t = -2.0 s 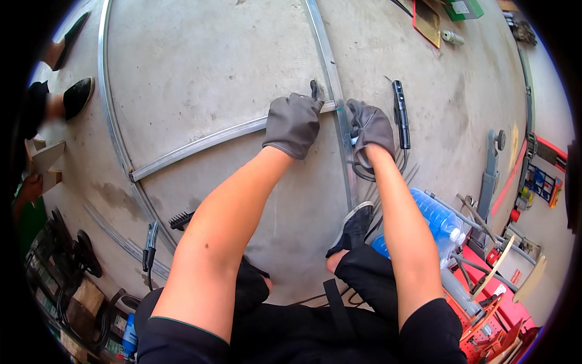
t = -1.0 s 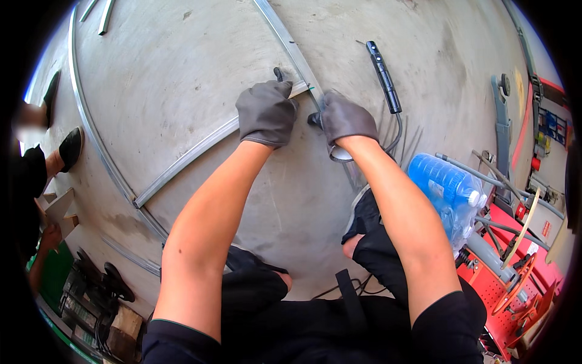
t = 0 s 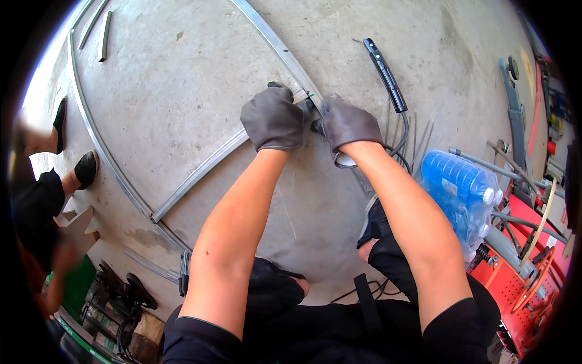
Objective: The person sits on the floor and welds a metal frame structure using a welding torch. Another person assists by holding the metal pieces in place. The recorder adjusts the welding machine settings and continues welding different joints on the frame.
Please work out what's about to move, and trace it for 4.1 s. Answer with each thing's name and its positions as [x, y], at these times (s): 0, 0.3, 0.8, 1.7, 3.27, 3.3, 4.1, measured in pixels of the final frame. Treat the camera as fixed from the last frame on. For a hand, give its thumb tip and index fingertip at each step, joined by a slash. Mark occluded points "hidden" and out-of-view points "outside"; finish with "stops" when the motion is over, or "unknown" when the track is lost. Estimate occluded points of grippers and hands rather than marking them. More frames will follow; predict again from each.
black welding electrode holder: [387, 76] [387, 76] [387, 76] [387, 76] [370, 70] [370, 70] [355, 84]
long metal frame rail: [281, 50] [281, 50] [281, 50] [267, 40] [280, 52] stops
short welding rod stub: [357, 40] [357, 40] [357, 40] hidden [339, 44] [339, 44] [318, 58]
left hand: [301, 103]/[286, 108] [303, 105]/[288, 109] [301, 104]/[288, 108] [351, 131]/[330, 146] [338, 131]/[331, 137] stops
right hand: [329, 117]/[336, 114] [328, 121]/[335, 115] [327, 119]/[334, 114] [355, 45]/[375, 46] [362, 77]/[364, 86] [362, 77]/[364, 86] [351, 106]/[352, 106]

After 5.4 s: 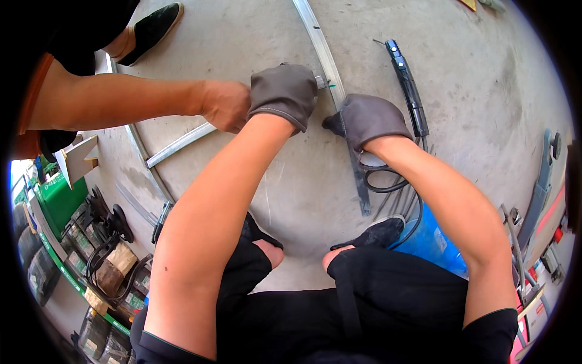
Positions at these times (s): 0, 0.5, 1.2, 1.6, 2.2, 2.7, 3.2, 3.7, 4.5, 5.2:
left hand: [302, 92]/[296, 90] [303, 93]/[297, 89] [304, 90]/[299, 90] [302, 90]/[299, 91] [301, 90]/[299, 90] [302, 89]/[299, 89] [302, 87]/[302, 87] [304, 83]/[298, 80] [309, 90]/[301, 73] [306, 90]/[301, 75]
right hand: [333, 125]/[351, 120] [343, 122]/[358, 121] [352, 126]/[353, 120] [349, 119]/[352, 118] [349, 122]/[355, 121] [347, 125]/[352, 121] [342, 124]/[353, 119] [335, 128]/[354, 120] [329, 106]/[363, 108] [336, 118]/[363, 114]

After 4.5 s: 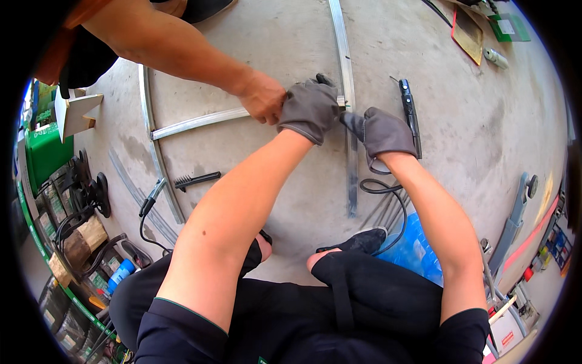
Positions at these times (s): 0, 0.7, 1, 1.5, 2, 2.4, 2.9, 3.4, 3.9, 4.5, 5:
black welding electrode holder: [410, 117] [410, 117] [410, 117] [410, 117] [410, 117] [410, 117] [410, 117] [410, 117] [410, 117] [410, 117] [386, 126]
short welding rod stub: [394, 78] [394, 78] [394, 78] [394, 78] [394, 78] [394, 78] [394, 78] [394, 78] [394, 78] [394, 78] [348, 94]
left hand: [326, 103]/[322, 86] [324, 102]/[322, 88] [324, 102]/[321, 86] [324, 102]/[320, 84] [324, 101]/[322, 91] [324, 99]/[320, 91] [324, 99]/[321, 91] [334, 133]/[329, 126] [350, 177]/[344, 176] [356, 174]/[349, 177] [357, 174]/[347, 173]
right hand: [345, 120]/[369, 128] [346, 132]/[367, 133] [341, 142]/[355, 141] [354, 142]/[357, 141] [358, 141]/[357, 140] [338, 141]/[358, 139] [340, 139]/[357, 138] [346, 137]/[361, 138] [355, 139]/[356, 135] [403, 110]/[426, 120] [378, 147]/[396, 143]

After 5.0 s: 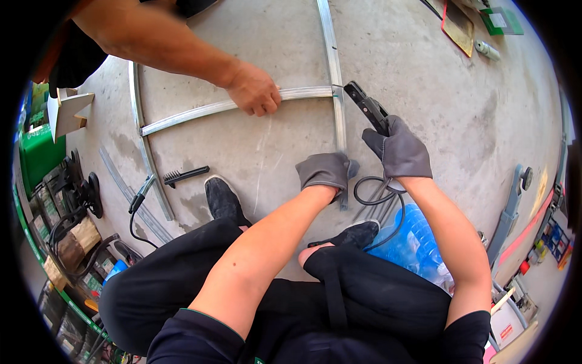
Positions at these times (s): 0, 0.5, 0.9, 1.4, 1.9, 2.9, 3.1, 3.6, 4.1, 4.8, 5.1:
black welding electrode holder: [376, 116] [379, 116] [370, 123] [366, 129] [374, 114] [366, 136] [373, 119] [368, 121] [355, 139] [370, 123] [368, 126]
short welding rod stub: [337, 86] [342, 84] [336, 92] [338, 94] [339, 80] [335, 97] [344, 83] [337, 87] [322, 102] [337, 92] [335, 95]
right hand: [369, 137]/[387, 134] [371, 134]/[388, 133] [366, 141]/[382, 141] [360, 139]/[365, 147] [373, 134]/[386, 130] [358, 155]/[366, 150] [366, 140]/[379, 137] [362, 141]/[375, 139] [349, 160]/[357, 158] [365, 143]/[381, 141] [365, 146]/[380, 144]

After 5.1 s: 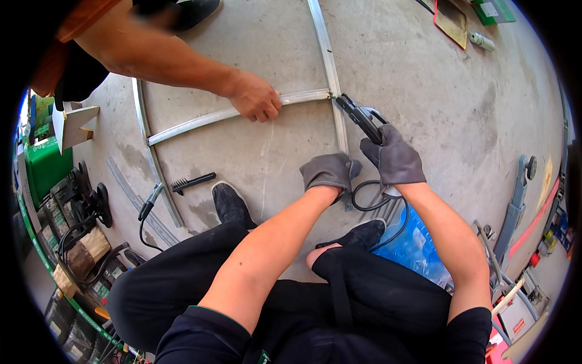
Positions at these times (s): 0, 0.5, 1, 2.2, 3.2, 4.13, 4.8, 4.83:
black welding electrode holder: [366, 126] [369, 130] [382, 113] [412, 115] [463, 171] [467, 239] [487, 232] [487, 233]
long metal frame rail: [326, 51] [326, 52] [325, 50] [328, 52] [346, 50] stops
short welding rod stub: [333, 97] [337, 98] [350, 79] [391, 78] hidden [442, 104] stops
left hand: [352, 165]/[342, 167] [351, 166]/[344, 167] [351, 167]/[342, 168] [351, 166]/[342, 169] [488, 167]/[480, 183] [438, 168]/[432, 153] [405, 136]/[397, 136] [406, 133]/[398, 133]
right hand: [365, 146]/[380, 143] [359, 145]/[369, 149] [374, 136]/[388, 129] [398, 130]/[407, 137] [453, 199]/[428, 216] [499, 224]/[482, 192] [489, 228]/[480, 193] [489, 228]/[481, 194]

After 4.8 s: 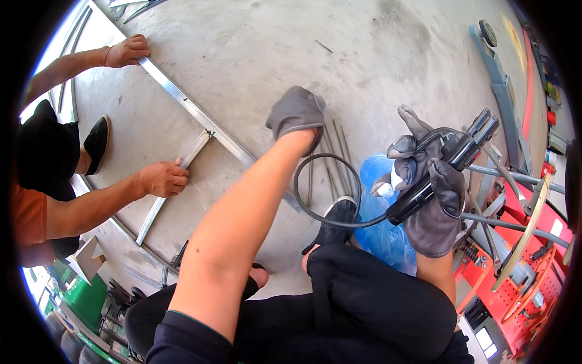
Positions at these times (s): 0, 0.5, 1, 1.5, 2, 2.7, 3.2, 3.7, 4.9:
black welding electrode holder: [447, 167] [461, 186] [464, 185] [407, 164] [384, 183] [369, 184] [365, 186] [373, 160] [360, 201]
long welding rod: hidden hidden [330, 138] [214, 39] [248, 52] [278, 72] [246, 95] [253, 89] [227, 139]
left hand: [312, 102]/[307, 107] [335, 138]/[334, 135] [296, 113]/[291, 112] [261, 100]/[273, 111] [352, 123]/[381, 108] [350, 154]/[370, 133] [328, 177]/[327, 158] [356, 136]/[373, 125] [300, 187]/[330, 179]
right hand: [441, 163]/[413, 118] [461, 178]/[435, 136] [462, 175]/[435, 133] [373, 173]/[389, 144] [365, 186]/[399, 142] [358, 190]/[398, 133] [350, 192]/[391, 134] [350, 176]/[372, 132] [354, 187]/[388, 135]

